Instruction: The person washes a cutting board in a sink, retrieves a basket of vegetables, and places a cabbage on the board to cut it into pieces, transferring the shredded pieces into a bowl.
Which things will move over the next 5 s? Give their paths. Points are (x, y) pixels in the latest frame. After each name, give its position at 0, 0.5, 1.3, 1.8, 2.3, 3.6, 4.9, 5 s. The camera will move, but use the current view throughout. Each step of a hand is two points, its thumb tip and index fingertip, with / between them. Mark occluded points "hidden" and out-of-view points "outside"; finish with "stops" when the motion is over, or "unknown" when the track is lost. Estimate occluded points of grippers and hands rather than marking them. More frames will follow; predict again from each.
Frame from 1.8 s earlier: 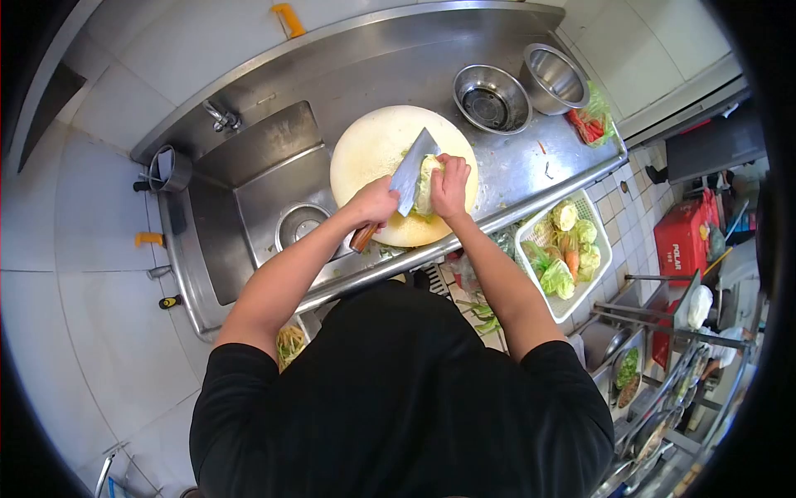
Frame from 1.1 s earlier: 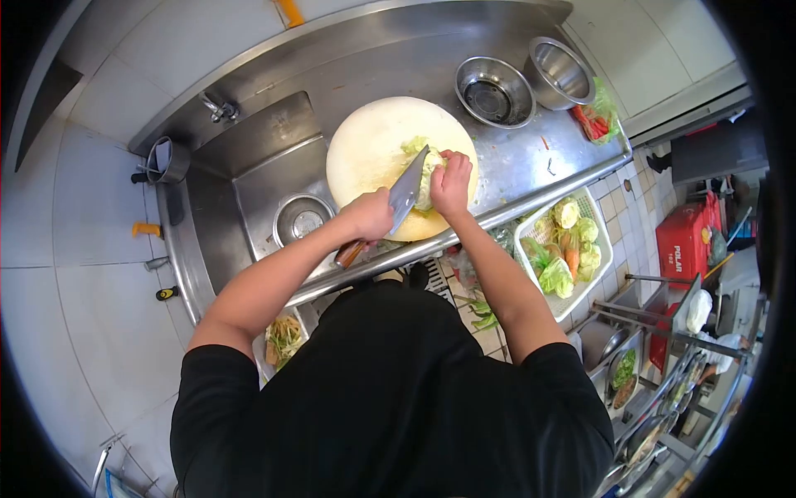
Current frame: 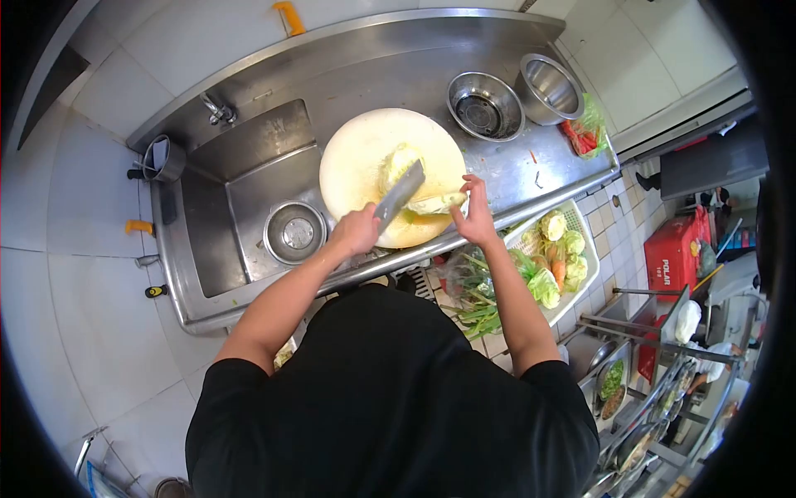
cleaver with wooden handle: (396, 199) (375, 192) (379, 225) (379, 224) (361, 223) (347, 210) (356, 183) (363, 179)
napa cabbage piece: (437, 203) (415, 210) (409, 199) (409, 197) (421, 193) (424, 191) (414, 204) (412, 200)
left hand: (378, 220)/(369, 215) (359, 210)/(360, 211) (352, 259)/(348, 252) (354, 264)/(354, 253) (332, 248)/(327, 242) (322, 227)/(318, 225) (338, 204)/(332, 202) (342, 205)/(336, 203)
right hand: (456, 206)/(462, 190) (420, 232)/(421, 215) (400, 224)/(401, 207) (399, 222)/(399, 206) (435, 218)/(421, 206) (403, 226)/(414, 217) (414, 212)/(425, 195) (404, 207)/(412, 188)

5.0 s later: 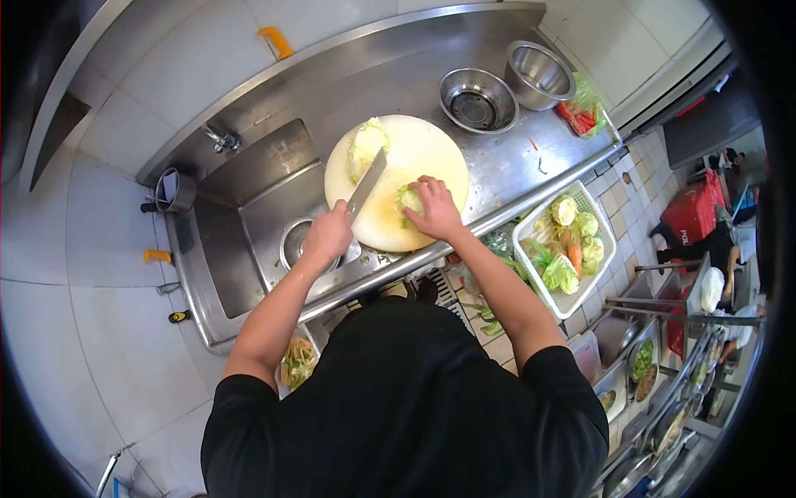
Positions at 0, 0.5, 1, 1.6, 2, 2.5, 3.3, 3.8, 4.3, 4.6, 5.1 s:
cleaver with wooden handle: (364, 187) (352, 204) (364, 199) (367, 199) (368, 205) (369, 205) (373, 203) (373, 210) (375, 206) (378, 203) (379, 211)
napa cabbage piece: (415, 202) (387, 210) (388, 203) (391, 203) (393, 202) (392, 205) (393, 205) (394, 208) stops
left hand: (348, 214)/(342, 213) (338, 237)/(332, 232) (349, 230)/(342, 225) (356, 231)/(347, 228) (358, 239)/(348, 235) (357, 234)/(348, 231) (361, 234)/(351, 231) (362, 236)/(354, 234) stops
right hand: (408, 209)/(413, 190) (381, 218)/(380, 207) (380, 211)/(379, 204) (382, 210)/(383, 205) (385, 207)/(387, 205) (385, 207)/(385, 205) (387, 208)/(387, 205) stops

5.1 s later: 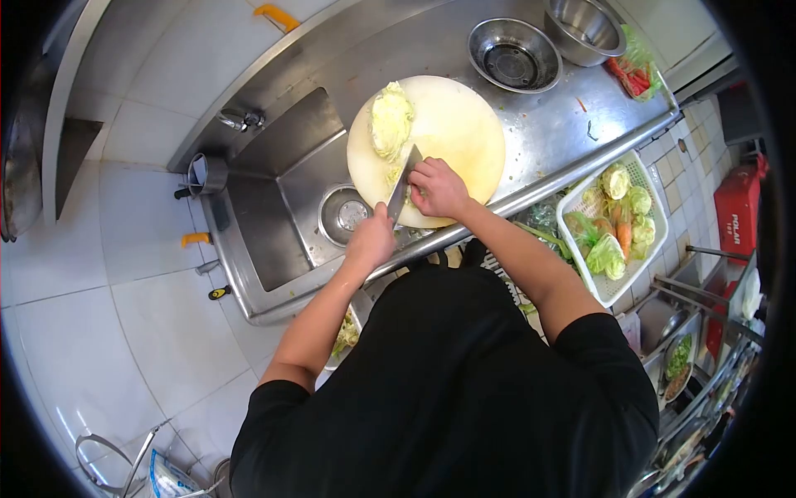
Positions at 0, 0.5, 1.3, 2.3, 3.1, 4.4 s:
cleaver with wooden handle: (402, 188) (404, 185) (404, 179) (411, 181) (415, 185) (419, 180)
right hand: (416, 189)/(415, 184) (418, 188)/(416, 184) (421, 188)/(421, 184) (429, 192)/(427, 186) (428, 190)/(427, 183) (433, 197)/(432, 188)

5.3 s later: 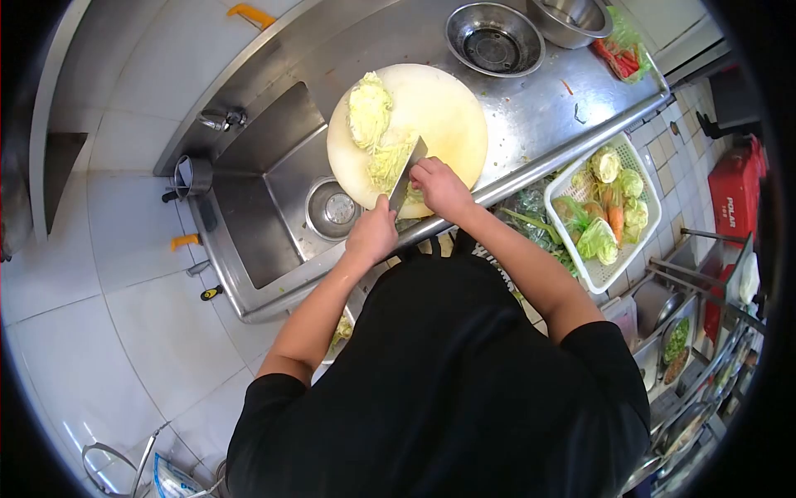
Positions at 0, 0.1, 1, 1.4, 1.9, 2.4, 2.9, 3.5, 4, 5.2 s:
cleaver with wooden handle: (405, 178) (402, 174) (407, 175) (411, 181) (413, 184) (389, 167) (392, 178) (395, 176) (398, 175) (409, 168)
napa cabbage piece: (402, 172) (400, 174) (401, 173) (401, 174) (399, 174) (384, 169) (380, 169) (383, 170) (386, 170) (389, 168)
left hand: (394, 214)/(383, 210) (387, 210)/(376, 204) (394, 215)/(383, 212) (397, 216)/(387, 213) (400, 217)/(391, 214) (377, 197)/(367, 193) (381, 213)/(373, 207) (384, 208)/(373, 203) (389, 209)/(378, 206) (401, 203)/(390, 200)
right hand: (418, 185)/(418, 181) (420, 186)/(419, 184) (422, 184)/(422, 181) (424, 184)/(423, 182) (428, 187)/(425, 182) (411, 185)/(405, 176) (410, 187)/(410, 174) (413, 183)/(414, 175) (415, 178)/(415, 173) (426, 165)/(424, 164)

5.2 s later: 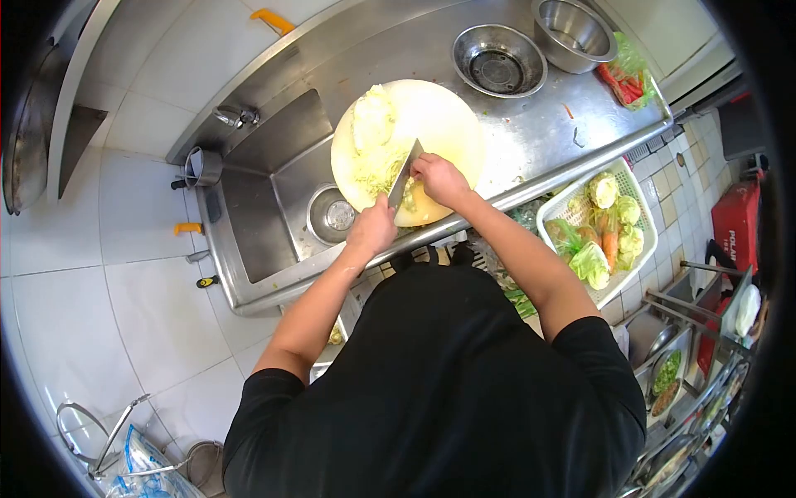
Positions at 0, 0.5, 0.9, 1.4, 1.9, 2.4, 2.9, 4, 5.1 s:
cleaver with wooden handle: (403, 178) (403, 179) (404, 175) (404, 183) (403, 191) (405, 190) (402, 206) (353, 201) (466, 71)
napa cabbage piece: (386, 177) (383, 175) (384, 175) (385, 177) (386, 178) (386, 180) (386, 178) (372, 167) (483, 37)
left hand: (393, 210)/(383, 207) (390, 209)/(381, 206) (390, 210)/(380, 206) (392, 213)/(382, 209) (393, 217)/(383, 213) (390, 222)/(381, 219) (384, 234)/(375, 231) (351, 215)/(353, 217) (469, 80)/(467, 82)
right hand: (420, 177)/(418, 176) (422, 173)/(419, 172) (426, 175)/(421, 174) (427, 174)/(422, 173) (427, 175)/(424, 174) (418, 212)/(418, 204) (417, 208)/(419, 205) (356, 186)/(377, 150) (472, 41)/(497, 28)

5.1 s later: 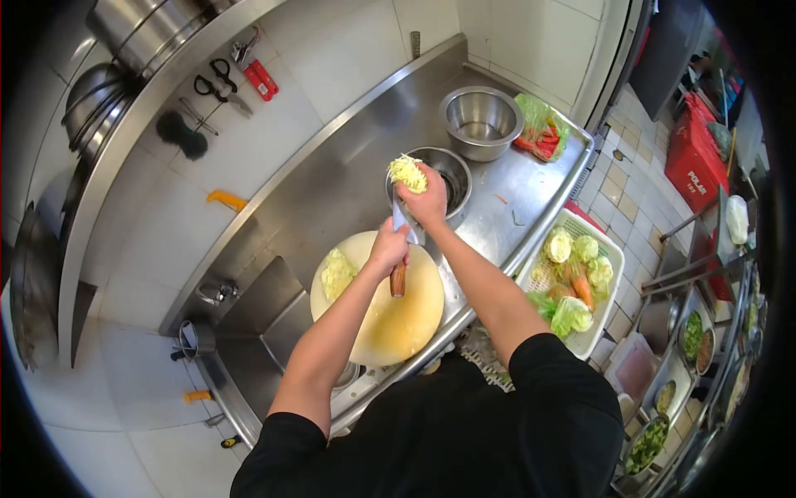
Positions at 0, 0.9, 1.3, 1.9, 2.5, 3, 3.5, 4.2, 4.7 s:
cleaver with wooden handle: (402, 218) (422, 227) (350, 279) (338, 357) (405, 283) (348, 323) (302, 375) (341, 342) (347, 345)
napa cabbage piece: (407, 173) (448, 219) stops
napa cabbage piece: (337, 274) (337, 274) (337, 274) (337, 274) (337, 274) (337, 274) (349, 294) (374, 316) (391, 313)
shallow steel bowl: (433, 183) (448, 212) stops
left hand: (406, 226)/(405, 226) (425, 241)/(425, 233) (342, 301)/(346, 298) (334, 374)/(340, 373) (408, 303)/(408, 304) (348, 349)/(354, 345) (307, 393)/(314, 392) (337, 368)/(333, 363) (344, 370)/(341, 366)
right hand: (399, 188)/(415, 166) (424, 202)/(438, 181) (410, 243)/(409, 221) (395, 324)/(408, 303) (404, 246)/(417, 228) (381, 225)/(373, 199) (351, 297)/(341, 272) (367, 317)/(373, 292) (389, 316)/(394, 287)

